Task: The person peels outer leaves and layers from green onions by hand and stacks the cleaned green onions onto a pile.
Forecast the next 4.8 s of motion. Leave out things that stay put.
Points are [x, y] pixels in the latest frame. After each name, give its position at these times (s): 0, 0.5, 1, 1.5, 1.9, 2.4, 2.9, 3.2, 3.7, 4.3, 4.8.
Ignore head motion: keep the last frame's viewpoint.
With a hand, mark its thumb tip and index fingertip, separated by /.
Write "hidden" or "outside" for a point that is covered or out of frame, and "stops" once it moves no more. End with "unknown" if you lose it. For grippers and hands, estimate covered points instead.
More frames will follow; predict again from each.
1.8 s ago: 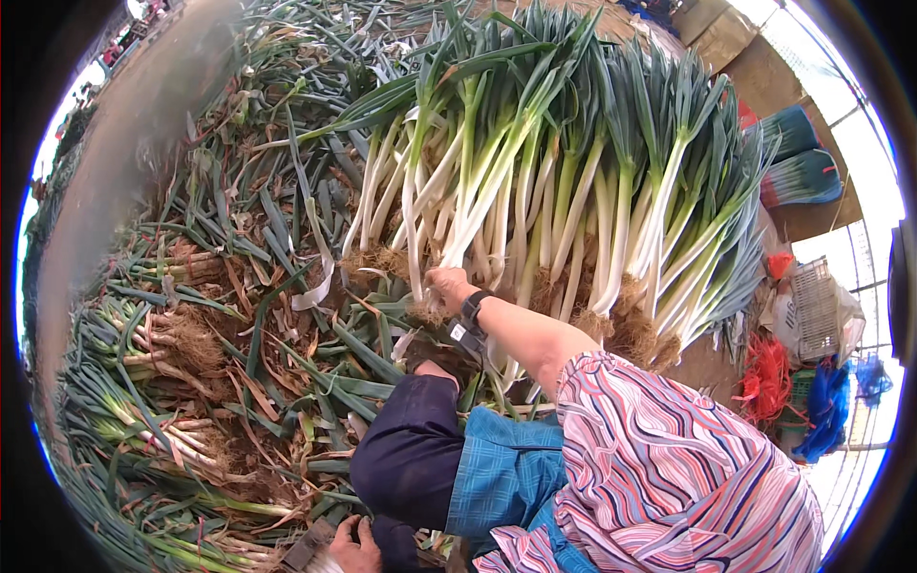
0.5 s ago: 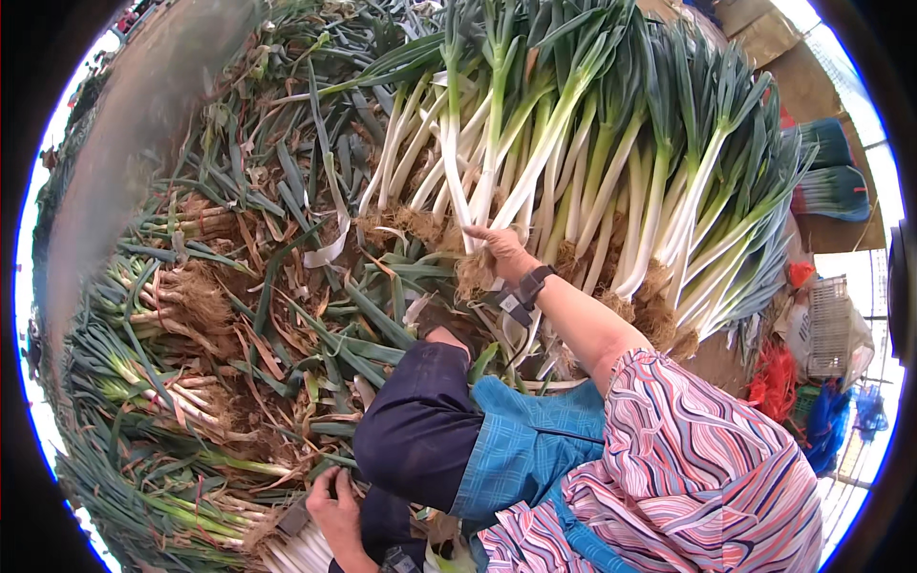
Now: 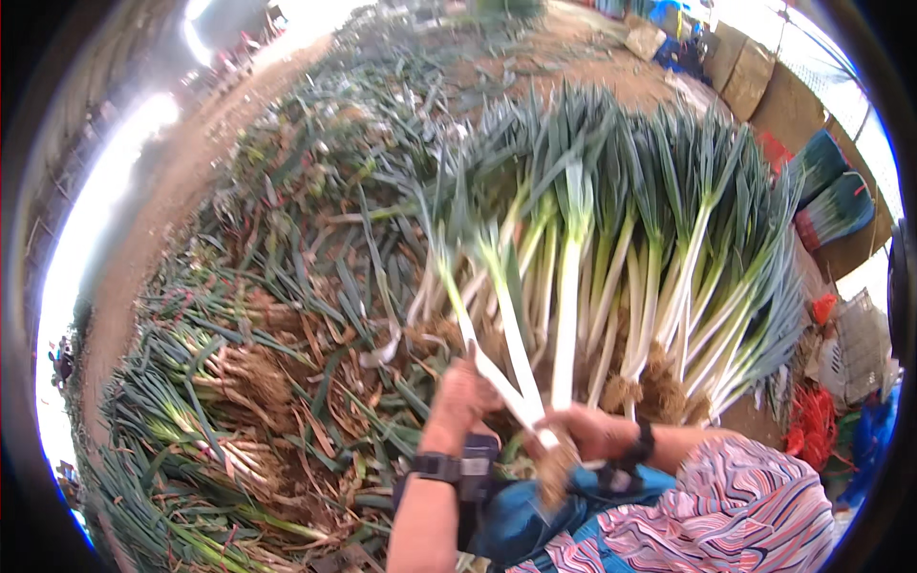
bunch of three peeled green onions: [509, 261] [449, 405] hidden outside outside outside outside outside outside outside outside
left hand: [462, 348]/[495, 359] [433, 417]/[481, 379] outside outside outside unknown
right hand: [539, 427]/[525, 436] [577, 561]/[559, 561] outside outside [330, 562]/outside outside outside outside [308, 572]/outside [317, 572]/outside outside

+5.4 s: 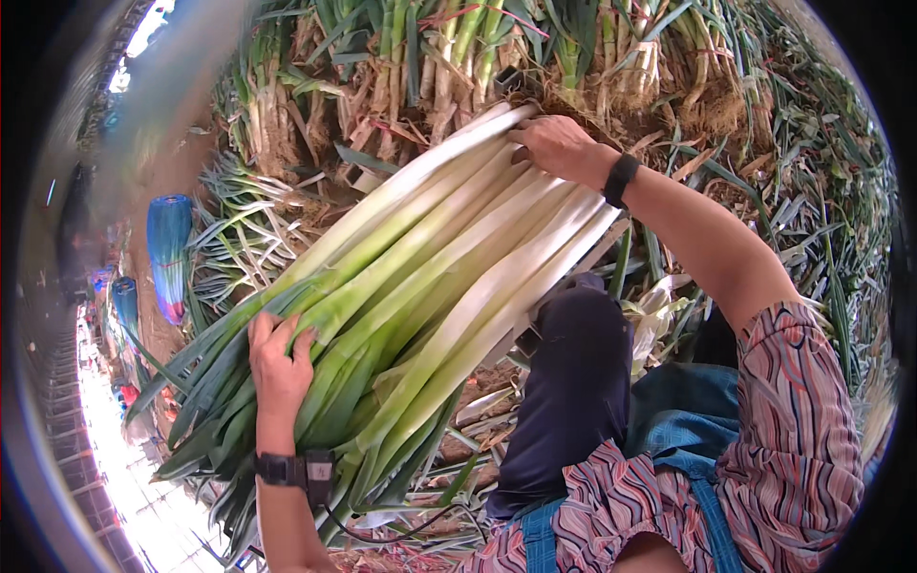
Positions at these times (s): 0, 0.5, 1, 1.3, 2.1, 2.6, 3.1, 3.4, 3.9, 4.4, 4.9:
bunch of three peeled green onions: [365, 279] [363, 284] [377, 278] [376, 284] [381, 290] [381, 290] [381, 290] [381, 290] [381, 290] [381, 290] hidden
left hand: [310, 335]/[296, 318] [305, 325]/[296, 308] [326, 294]/[316, 301] [347, 311]/[330, 311] [417, 403]/[393, 390] [380, 360]/[369, 355] [389, 362]/[366, 319] [264, 527]/[198, 494] [391, 334]/[319, 277] [407, 342]/[333, 284] [381, 331]/[321, 277]
right hand: [528, 147]/[522, 146] [555, 160]/[550, 153] [516, 121]/[515, 119] [510, 114]/[506, 110] [584, 226]/[573, 205] [572, 203]/[559, 180] [496, 228]/[485, 185] [513, 217]/[495, 178] [507, 214]/[492, 160] [513, 203]/[500, 154] [604, 300]/[588, 257]

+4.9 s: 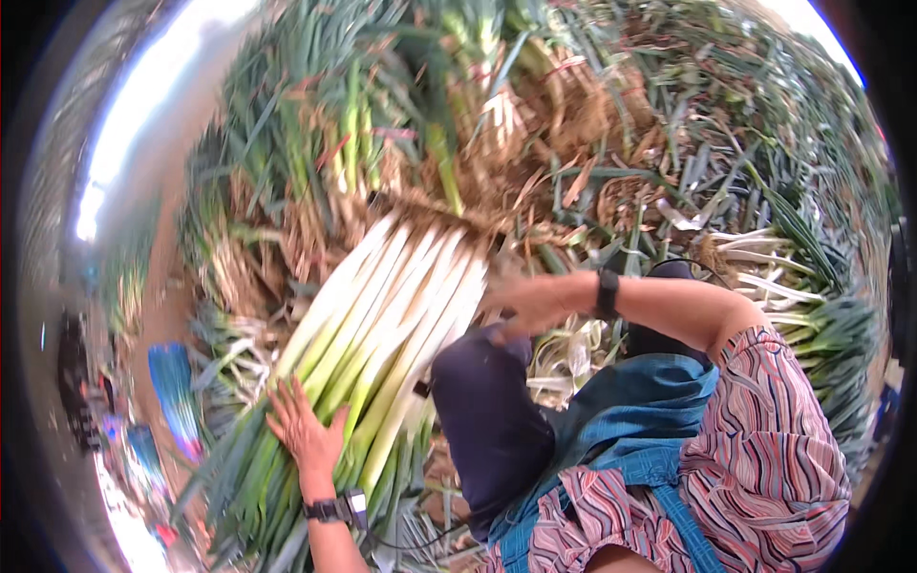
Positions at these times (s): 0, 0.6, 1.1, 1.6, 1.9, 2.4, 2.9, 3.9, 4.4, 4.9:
bundle of unpeeled green onions: [480, 50] [480, 50] [480, 50] [484, 58] [484, 63] [540, 123] [545, 145] [532, 153] stops
red plastic tie string: hidden [484, 70] [484, 70] [482, 72] [487, 80] [559, 157] [588, 180] [588, 180] [583, 185] [732, 245]
left hand: [343, 409]/[289, 378] [603, 304]/[596, 283] [595, 171]/[597, 171] [607, 154]/[601, 154] [622, 173]/[617, 178] [655, 212]/[643, 210] [666, 293]/[652, 276] [657, 321]/[644, 295] [645, 317]/[632, 288] [639, 271]/[644, 241]
right hand: [495, 338]/[481, 308] [574, 221]/[583, 219] [475, 110]/[474, 100] [496, 89]/[484, 69] [489, 90]/[489, 89] [563, 173]/[566, 177] [595, 230]/[600, 229] [595, 215]/[601, 225] [593, 203]/[600, 212] [726, 348]/[737, 345]

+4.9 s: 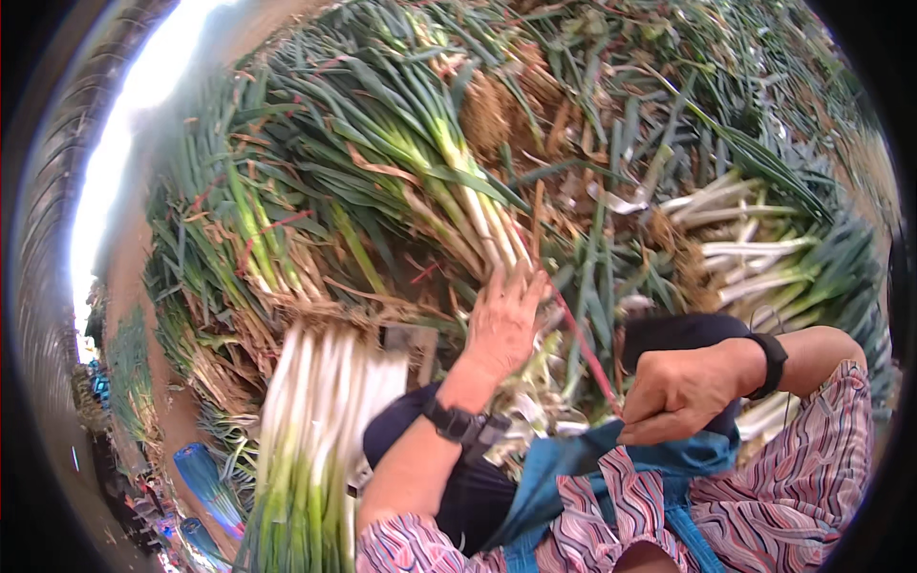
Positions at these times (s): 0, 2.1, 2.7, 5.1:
left hand: [543, 318]/[540, 281] [521, 318]/[477, 287] [515, 386]/[492, 386] [767, 385]/[765, 336]
right hand: [633, 434]/[659, 416] [567, 268]/[581, 226] [573, 334]/[581, 304] [774, 197]/[781, 178]

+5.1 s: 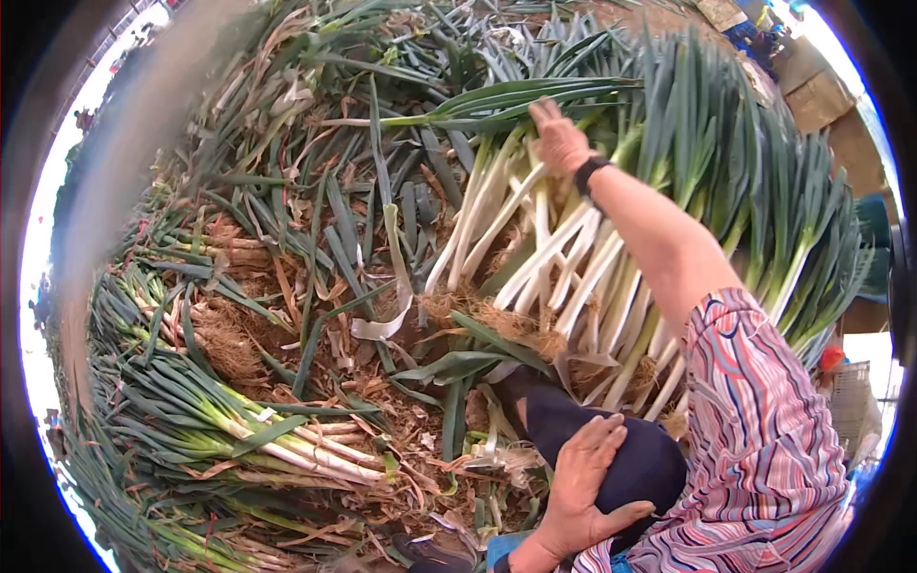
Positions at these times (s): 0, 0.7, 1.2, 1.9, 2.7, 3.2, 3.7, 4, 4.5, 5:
slender green onion with long leaves: [423, 120] [456, 144] [750, 268] [478, 321] hidden hidden hidden hidden hidden hidden
thick green onion: hidden hidden hidden [247, 538] [238, 444] outside outside outside outside [309, 570]
left hand: [652, 501]/[623, 429] [636, 519]/[608, 453] [519, 555]/[502, 516] outside/[404, 560] outside [283, 547]/[291, 523] [324, 549]/[335, 535] [304, 563]/[308, 550] [283, 562]/[307, 551] outside
right hand: [540, 139]/[532, 107] [625, 90]/[623, 94] unknown

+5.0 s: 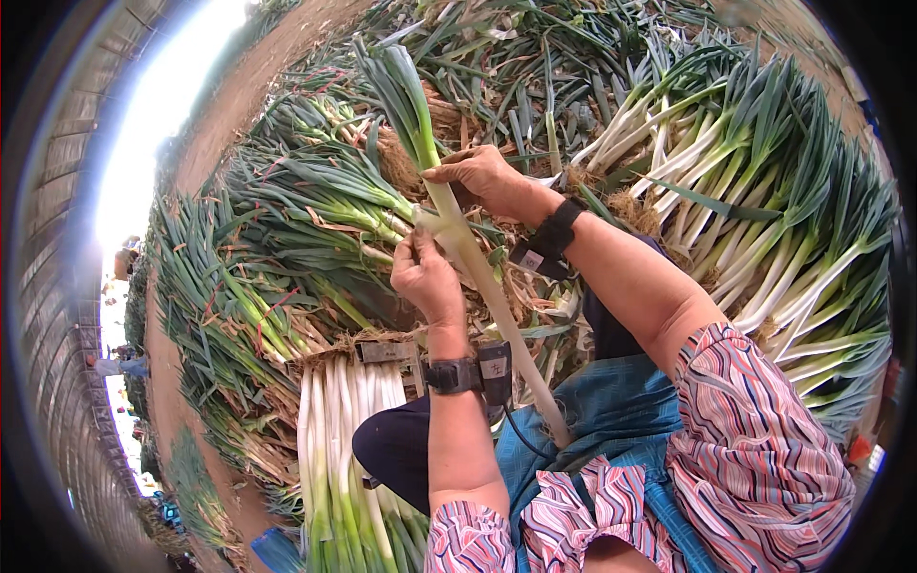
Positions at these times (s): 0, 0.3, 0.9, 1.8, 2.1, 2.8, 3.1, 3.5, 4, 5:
thick green onion: [444, 201] [469, 171] [429, 203] [428, 244] [432, 252] [498, 173] [528, 174] [570, 183] [576, 182] [573, 131]
left hand: [418, 221]/[428, 223] [465, 295]/[478, 301] [454, 277]/[461, 269] [447, 287]/[445, 284] [449, 289]/[447, 290] [504, 359]/[497, 363] [504, 286]/[495, 268] [519, 382]/[533, 379] [509, 362]/[513, 363] [500, 446]/[485, 433]
right hand: [426, 173]/[428, 174] [456, 138]/[451, 149] [427, 170]/[409, 173] [407, 232]/[417, 210] [409, 240]/[413, 215] [480, 99]/[471, 94] [519, 102]/[504, 109] [576, 81]/[563, 86] [604, 84]/[591, 94] [580, 69]/[575, 77]

